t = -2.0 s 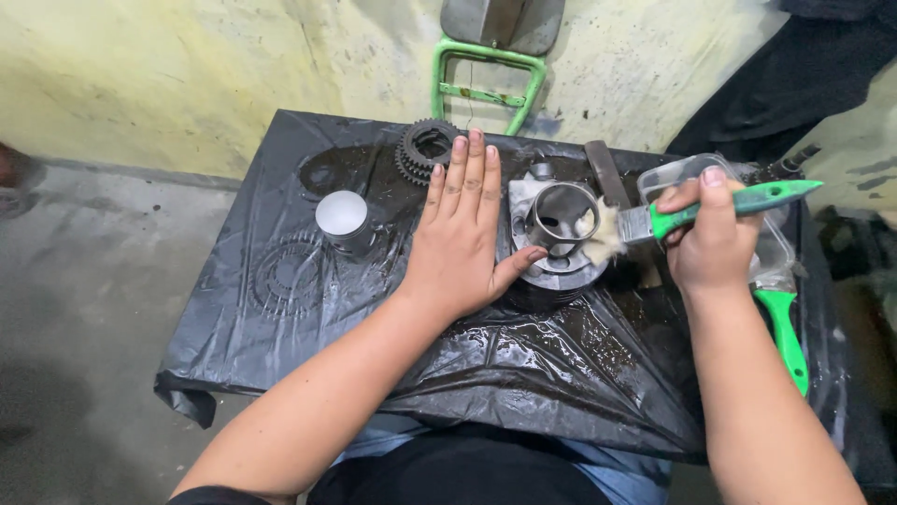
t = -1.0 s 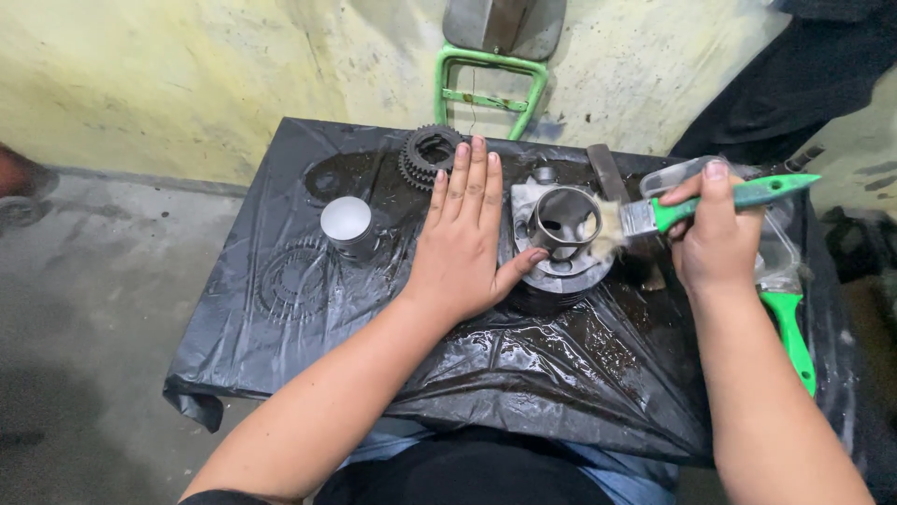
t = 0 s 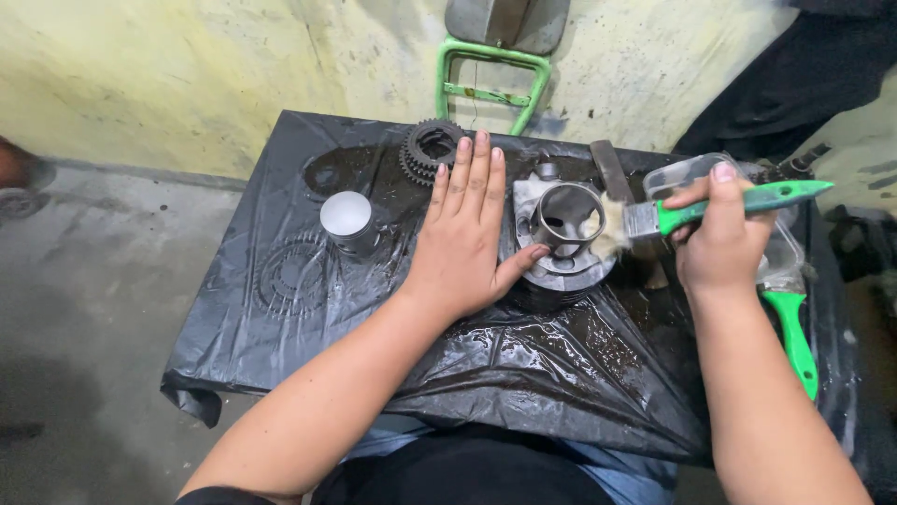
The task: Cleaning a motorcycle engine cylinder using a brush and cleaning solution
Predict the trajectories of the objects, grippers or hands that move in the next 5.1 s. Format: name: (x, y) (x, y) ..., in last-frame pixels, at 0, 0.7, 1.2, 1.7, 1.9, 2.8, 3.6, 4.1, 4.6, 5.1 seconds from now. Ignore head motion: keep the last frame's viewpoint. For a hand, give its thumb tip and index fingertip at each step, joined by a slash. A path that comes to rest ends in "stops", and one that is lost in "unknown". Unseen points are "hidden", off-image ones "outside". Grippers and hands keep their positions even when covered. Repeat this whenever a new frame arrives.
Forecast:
left hand: (546, 247)/(499, 153) (440, 168)/(461, 197) (446, 167)/(447, 207) (450, 169)/(454, 198) (454, 171)/(460, 198) (452, 168)/(464, 194) (461, 169)/(469, 192) (463, 177)/(474, 192) (463, 176)/(476, 184) (472, 184)/(478, 171)
right hand: (726, 170)/(679, 204) (711, 170)/(667, 198) (715, 171)/(676, 211) (708, 170)/(665, 200) (702, 179)/(666, 218) (697, 177)/(659, 210) (706, 170)/(662, 207) (702, 168)/(658, 206) (705, 163)/(662, 197) (690, 178)/(651, 215)

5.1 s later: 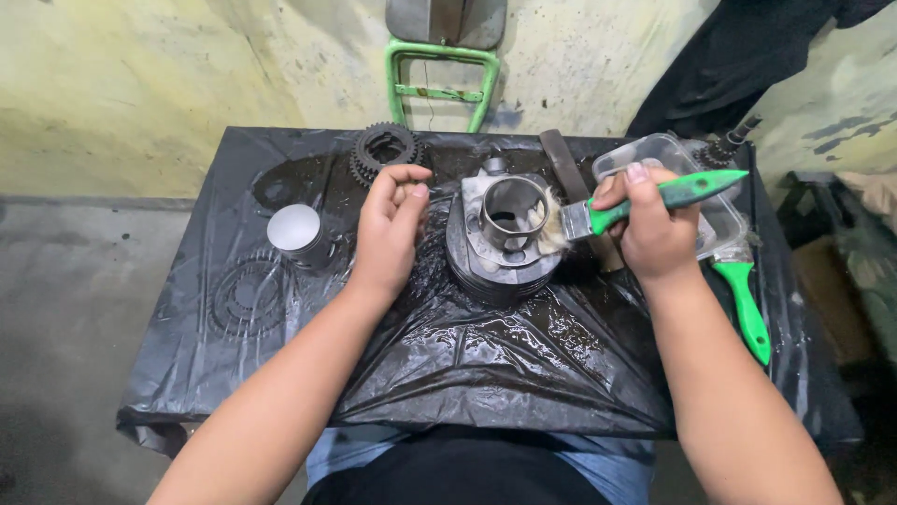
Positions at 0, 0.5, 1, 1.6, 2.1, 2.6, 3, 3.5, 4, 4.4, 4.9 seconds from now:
green-handled paintbrush with dark grip: (642, 202) (647, 184) (651, 198) (648, 195) (650, 202) (655, 203) (652, 204) (651, 215) (635, 224) (637, 217) (649, 199)
left hand: (420, 188)/(426, 174) (500, 261)/(501, 188) (509, 255)/(517, 195) (565, 220)/(556, 206) (552, 220)/(559, 209) (557, 225)/(553, 215) stops
right hand: (630, 163)/(599, 202) (655, 147)/(614, 184) (645, 160)/(610, 200) (640, 157)/(608, 190) (641, 165)/(610, 203) (645, 162)/(613, 200) (648, 161)/(612, 200) (637, 172)/(609, 218) (614, 185)/(593, 229) (625, 178)/(593, 223) (649, 160)/(602, 199)

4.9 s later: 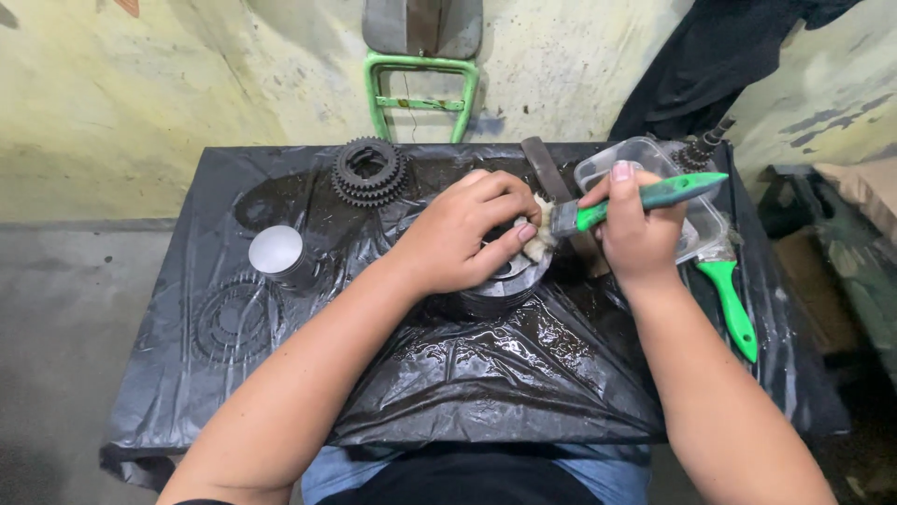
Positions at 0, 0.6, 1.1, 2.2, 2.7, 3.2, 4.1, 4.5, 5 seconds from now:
right hand: (627, 164)/(583, 203) (604, 182)/(572, 228) (615, 164)/(574, 210) (617, 163)/(578, 208) (607, 169)/(572, 218) (615, 154)/(578, 196) (609, 161)/(577, 206) (615, 154)/(582, 201) (627, 146)/(588, 188)

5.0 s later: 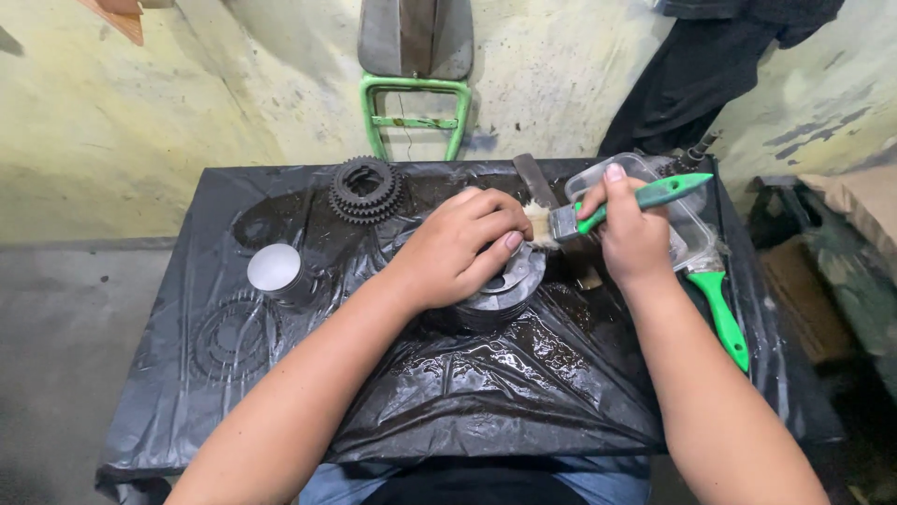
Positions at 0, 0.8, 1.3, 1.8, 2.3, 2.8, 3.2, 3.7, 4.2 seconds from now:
green-handled paintbrush with dark grip: (618, 205) (610, 210) (615, 215) (606, 224) (607, 230) (609, 229) (607, 240) (607, 249) (605, 257)
right hand: (613, 164)/(578, 205) (597, 171)/(572, 219) (602, 176)/(583, 231) (590, 186)/(574, 237) (589, 195)/(570, 243) (591, 194)/(572, 241) (581, 212)/(568, 262) (574, 218)/(564, 270) (580, 222)/(563, 277)

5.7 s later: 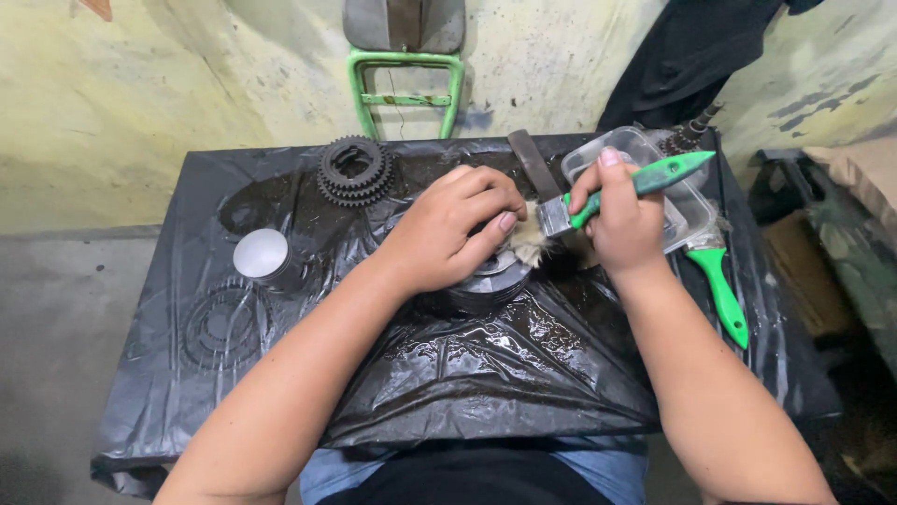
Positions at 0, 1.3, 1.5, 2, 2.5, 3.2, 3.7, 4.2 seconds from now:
right hand: (612, 150)/(573, 204) (608, 141)/(571, 190) (603, 139)/(568, 186) (602, 141)/(558, 167) (613, 143)/(581, 183) (596, 144)/(565, 182) stops

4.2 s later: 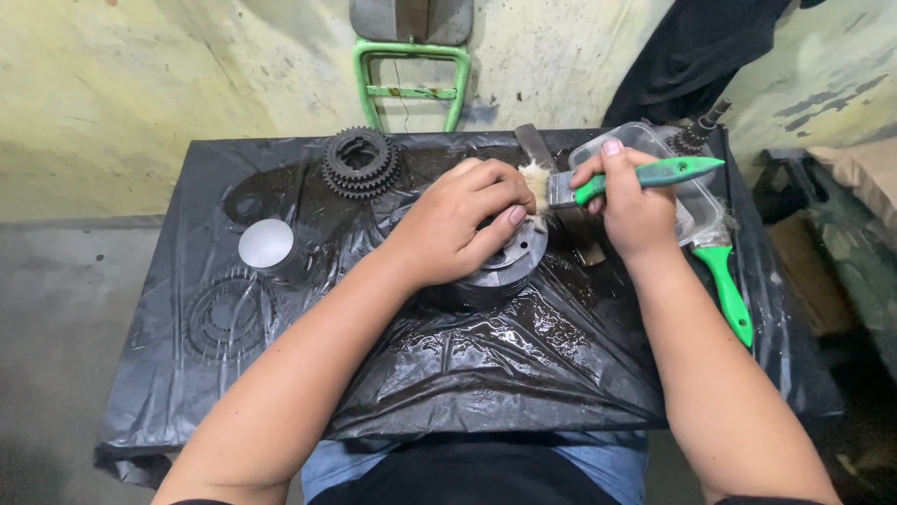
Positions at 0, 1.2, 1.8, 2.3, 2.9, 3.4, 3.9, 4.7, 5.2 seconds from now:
green-handled paintbrush with dark grip: (622, 178) (570, 186) (588, 186) (582, 191) (620, 211) (623, 201) stops
right hand: (609, 142)/(577, 180) (559, 163)/(534, 170) (577, 155)/(549, 175) (569, 160)/(545, 180) (595, 177)/(573, 231) (611, 163)/(580, 214) (615, 153)/(582, 199) (612, 156)/(581, 202) (608, 162)/(574, 207)

